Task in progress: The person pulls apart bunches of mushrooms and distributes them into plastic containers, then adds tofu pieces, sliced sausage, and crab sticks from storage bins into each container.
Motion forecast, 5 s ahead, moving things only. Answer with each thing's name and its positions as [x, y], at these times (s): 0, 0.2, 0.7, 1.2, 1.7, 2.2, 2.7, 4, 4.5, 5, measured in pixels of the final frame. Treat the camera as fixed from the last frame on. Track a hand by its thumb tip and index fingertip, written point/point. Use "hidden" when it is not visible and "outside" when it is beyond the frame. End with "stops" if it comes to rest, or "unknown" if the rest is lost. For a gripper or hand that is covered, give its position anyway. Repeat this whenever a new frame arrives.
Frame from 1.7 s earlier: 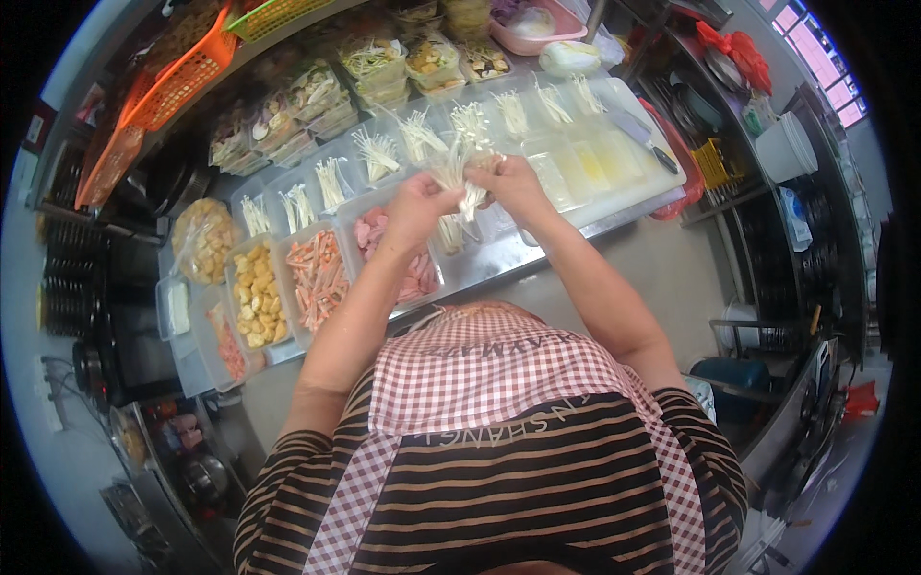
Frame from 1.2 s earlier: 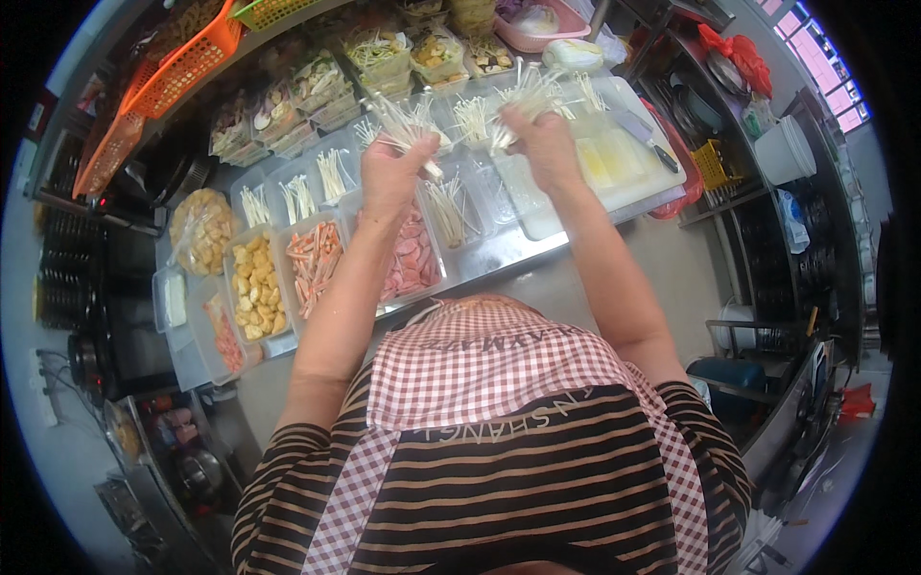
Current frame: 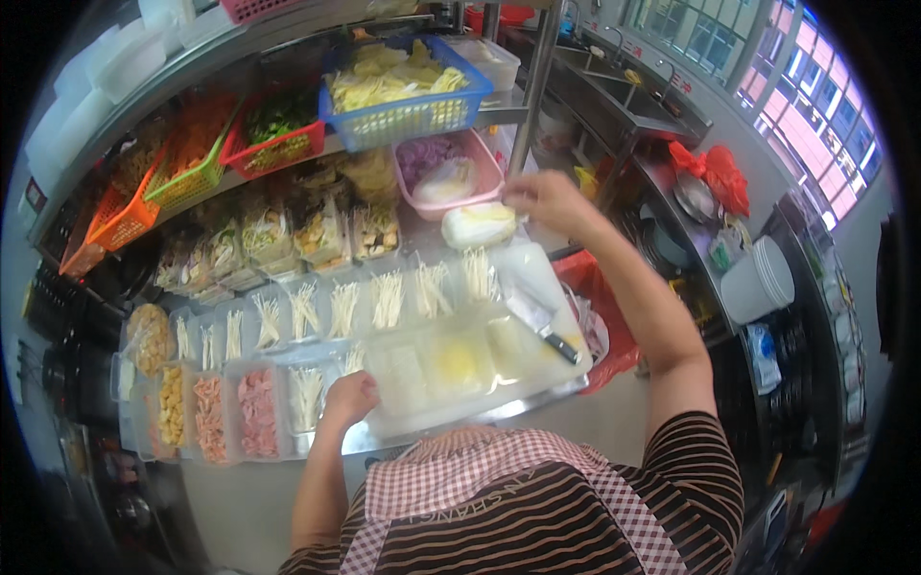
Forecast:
large enoki mushroom bunch: hidden hidden hidden hidden hidden [484, 37] [414, 125] [301, 342] [279, 375] [241, 380]
small enoki mushroom cluster: hidden hidden hidden hidden hidden hidden hidden hidden [342, 305] [346, 382]
left hand: [371, 398]/[369, 384] [358, 403]/[347, 388] [372, 441]/[357, 429] [389, 426]/[376, 417] [397, 419]/[384, 410] [403, 413]/[393, 404] [439, 273]/[430, 230] [301, 354]/[306, 323] [264, 382]/[270, 358] [226, 388]/[239, 368]
right hand: [508, 199]/[503, 191] [508, 75]/[506, 64] [480, 76]/[464, 70] [485, 70]/[485, 63] [475, 72]/[476, 68] [469, 38]/[478, 32] [429, 122]/[418, 134] [341, 327]/[344, 331] [352, 305]/[356, 312] [371, 353]/[378, 346]

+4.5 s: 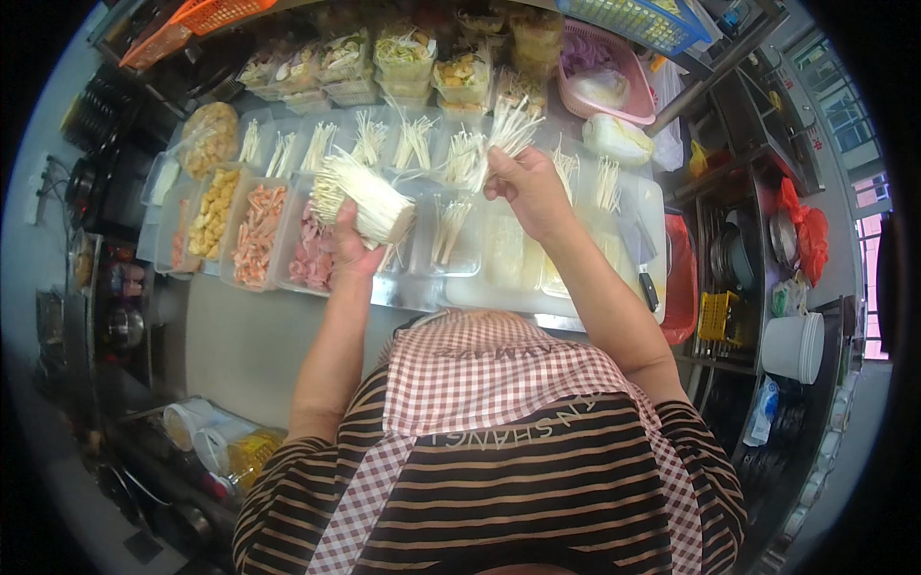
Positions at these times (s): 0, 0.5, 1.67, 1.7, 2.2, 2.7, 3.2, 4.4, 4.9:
large enoki mushroom bunch: [363, 198] [315, 192] [441, 176] [443, 177] [456, 190] [400, 182] [493, 188] [541, 203] [529, 192]
small enoki mushroom cluster: [502, 141] [486, 226] stops
small enoki mushroom cluster: hidden hidden [527, 177] [515, 186] [513, 201] [542, 218] [516, 261] stops
small enoki mushroom cluster: hidden hidden hidden hidden hidden hidden hidden [603, 223] [640, 221]
left hand: [345, 200]/[357, 178] [297, 196]/[316, 180] [445, 183]/[444, 161] [451, 185]/[446, 163] [461, 199]/[459, 175] [398, 176]/[407, 163] [501, 190]/[496, 172] [553, 209]/[556, 197] [538, 193]/[542, 187]
right hand: [499, 148]/[496, 158] [483, 208]/[487, 205] [528, 161]/[516, 168] [510, 171]/[504, 178] [498, 184]/[489, 186] [526, 202]/[523, 197] [523, 200]/[527, 202] [573, 217]/[579, 209] [590, 225]/[592, 217]

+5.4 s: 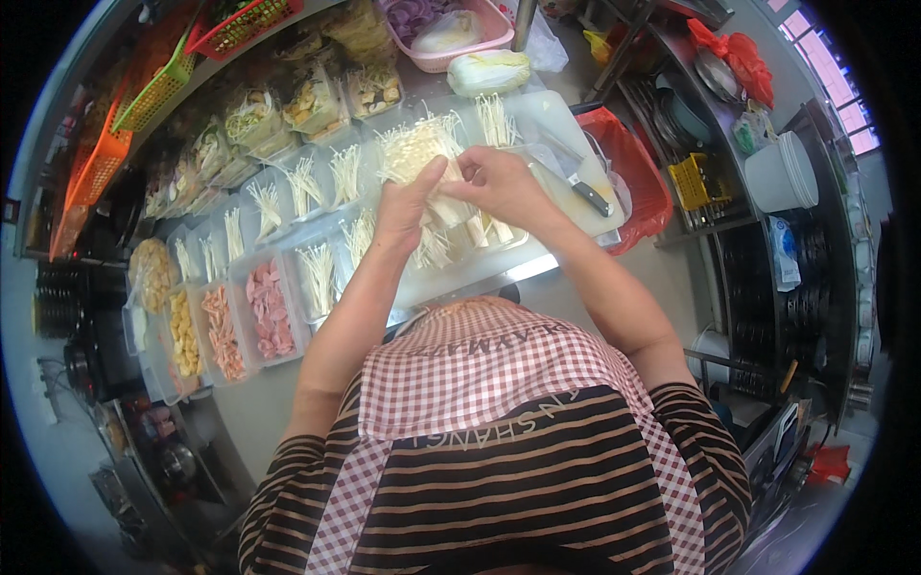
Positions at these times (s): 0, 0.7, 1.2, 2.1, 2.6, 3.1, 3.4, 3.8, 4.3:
large enoki mushroom bunch: [427, 165] [421, 161] [416, 151] [565, 126] [476, 98] [624, 133] [660, 193] [631, 167] [480, 144]
small enoki mushroom cluster: hidden [489, 148] [543, 179] [487, 212] stops
left hand: [439, 167]/[438, 163] [422, 157]/[437, 148] [413, 144]/[431, 136] [476, 181]/[469, 165] [438, 147]/[496, 178] [501, 192]/[483, 181] [494, 187]/[483, 167] [510, 194]/[500, 202] [469, 176]/[465, 189]
right hand: [459, 175]/[465, 169] [491, 142]/[483, 144] [544, 158]/[546, 152] [575, 131]/[568, 113] [496, 105]/[488, 81] [647, 141]/[619, 120] [685, 208]/[663, 184] [652, 177]/[628, 152] [482, 177]/[486, 132]

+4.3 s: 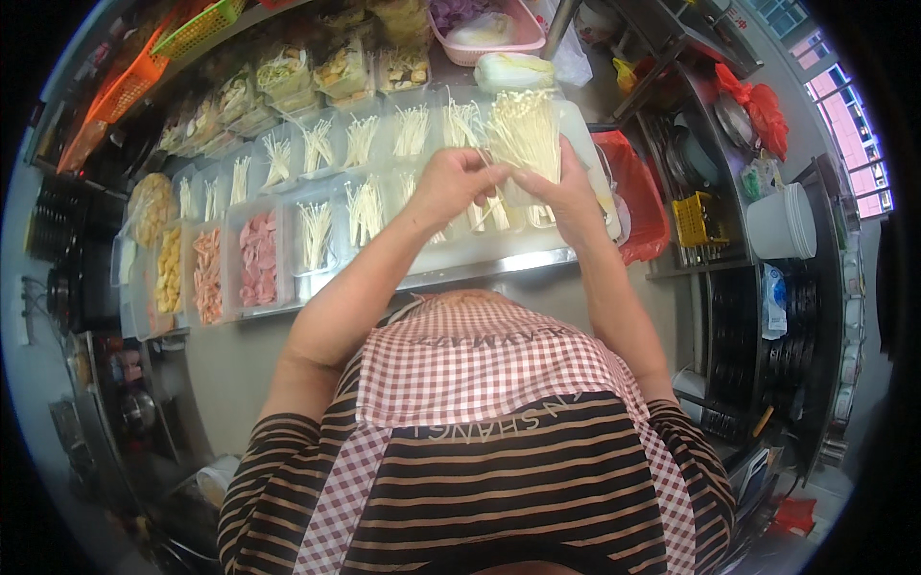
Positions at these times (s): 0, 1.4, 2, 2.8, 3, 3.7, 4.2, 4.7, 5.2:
large enoki mushroom bunch: [527, 139] [436, 201] [285, 177] [383, 253] [408, 243] [421, 209] [424, 210] [308, 288] [285, 339]
few enoki mushroom strands: hidden hidden hidden hidden hidden hidden hidden [369, 88] [284, 173]
left hand: [508, 167]/[500, 178] [473, 221]/[477, 182] [309, 200]/[294, 130] [399, 266]/[399, 243] [434, 255]/[430, 244] [452, 230]/[451, 209] [446, 211]/[446, 196] [305, 297]/[307, 265] [286, 349]/[285, 319]
right hand: [524, 171]/[532, 130] [467, 234]/[460, 176] [365, 113]/[358, 111] [433, 260]/[436, 249] [438, 259]/[452, 247] [451, 256]/[438, 186] [457, 214]/[453, 202] [380, 95]/[380, 96] [292, 162]/[285, 161]

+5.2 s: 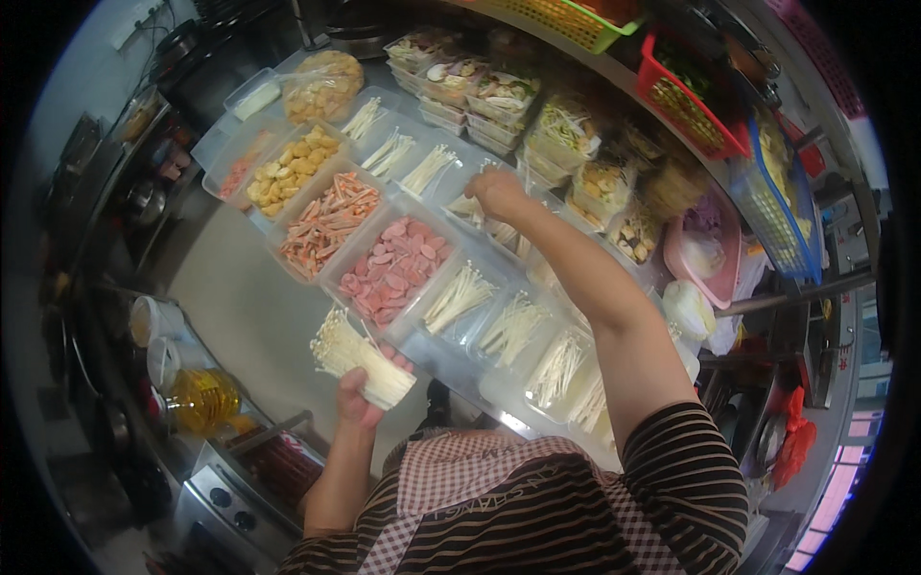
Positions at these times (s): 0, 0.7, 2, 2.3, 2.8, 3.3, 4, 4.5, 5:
large enoki mushroom bunch: [363, 359] [344, 345] [351, 251] [338, 238] [265, 192] [336, 236] [354, 241] [349, 236] [459, 317]
left hand: [360, 373]/[373, 339] [339, 359]/[353, 325] [363, 264]/[381, 237] [340, 246]/[353, 237] [255, 198]/[285, 176] [331, 250]/[372, 237] [344, 244]/[382, 233] [334, 244]/[364, 217] [475, 335]/[480, 310]
right hand: [480, 201]/[473, 193] [479, 179]/[473, 171] [393, 260]/[397, 256] [361, 242]/[372, 242] [392, 154]/[399, 154] [361, 262]/[363, 258] [399, 253]/[397, 261] [690, 237]/[676, 228] [488, 354]/[494, 345]

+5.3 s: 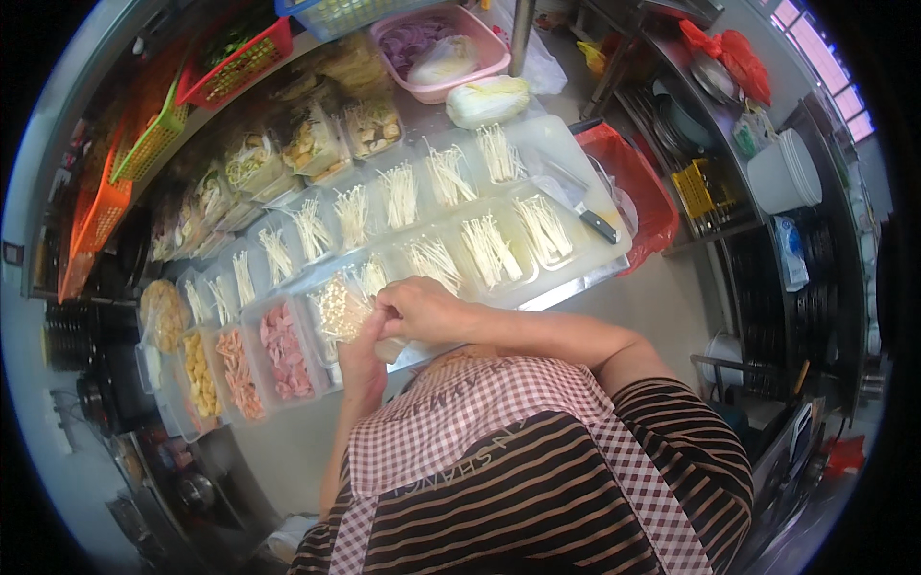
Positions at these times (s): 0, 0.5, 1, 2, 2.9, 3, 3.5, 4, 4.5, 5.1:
large enoki mushroom bunch: [354, 316] [373, 322] [386, 290] outside hidden hidden hidden hidden hidden hidden
handful of fried tofu pieces: hidden hidden hidden hidden hidden hidden [208, 360] [208, 360] [219, 356] [200, 340]
left hand: [377, 314]/[367, 295] [391, 325]/[384, 305] [369, 284]/[383, 258] [497, 219]/[451, 195] [329, 424]/[321, 420] [309, 424]/[302, 422] [215, 410]/[221, 407] [213, 403]/[190, 406] [214, 372]/[191, 356] [188, 357]/[183, 339]
right hand: [384, 330]/[385, 317] [401, 334]/[399, 324] [509, 124]/[512, 132] outside outside outside [383, 270]/[376, 269] [263, 336]/[250, 325] [217, 364]/[200, 357] [197, 354]/[186, 331]

